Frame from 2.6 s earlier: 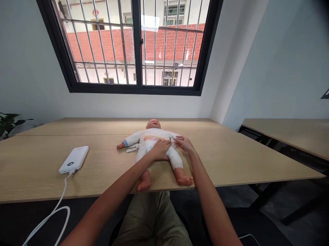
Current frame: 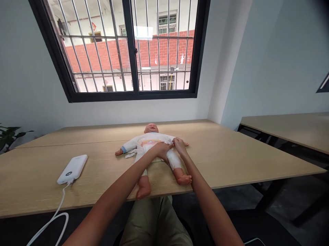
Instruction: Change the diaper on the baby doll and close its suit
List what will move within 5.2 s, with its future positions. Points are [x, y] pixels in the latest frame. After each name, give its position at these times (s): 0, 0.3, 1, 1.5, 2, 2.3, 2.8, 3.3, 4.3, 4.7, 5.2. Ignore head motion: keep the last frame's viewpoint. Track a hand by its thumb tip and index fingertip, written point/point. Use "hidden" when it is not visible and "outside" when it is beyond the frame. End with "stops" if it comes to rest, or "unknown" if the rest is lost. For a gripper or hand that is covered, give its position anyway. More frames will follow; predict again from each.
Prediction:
left hand: [170, 164]/[174, 150] [169, 165]/[168, 146] [170, 169]/[170, 150] [168, 160]/[164, 148] [130, 151]/[129, 152] [130, 157]/[129, 154] [140, 145]/[137, 141] [152, 144]/[150, 141] [150, 143]/[149, 139] [149, 145]/[149, 142] [150, 145]/[150, 143]

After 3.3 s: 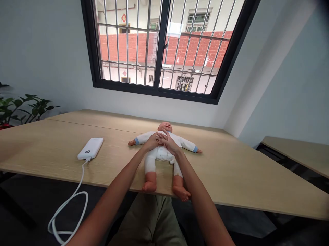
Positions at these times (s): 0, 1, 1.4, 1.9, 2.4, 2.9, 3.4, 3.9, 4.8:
right hand: [158, 141]/[161, 129] [172, 131]/[168, 131] [167, 142]/[166, 140] [166, 142]/[164, 141] [168, 142]/[166, 141] [164, 141]/[165, 143] [163, 142]/[163, 144] [162, 142]/[161, 144] [166, 143]/[170, 139]

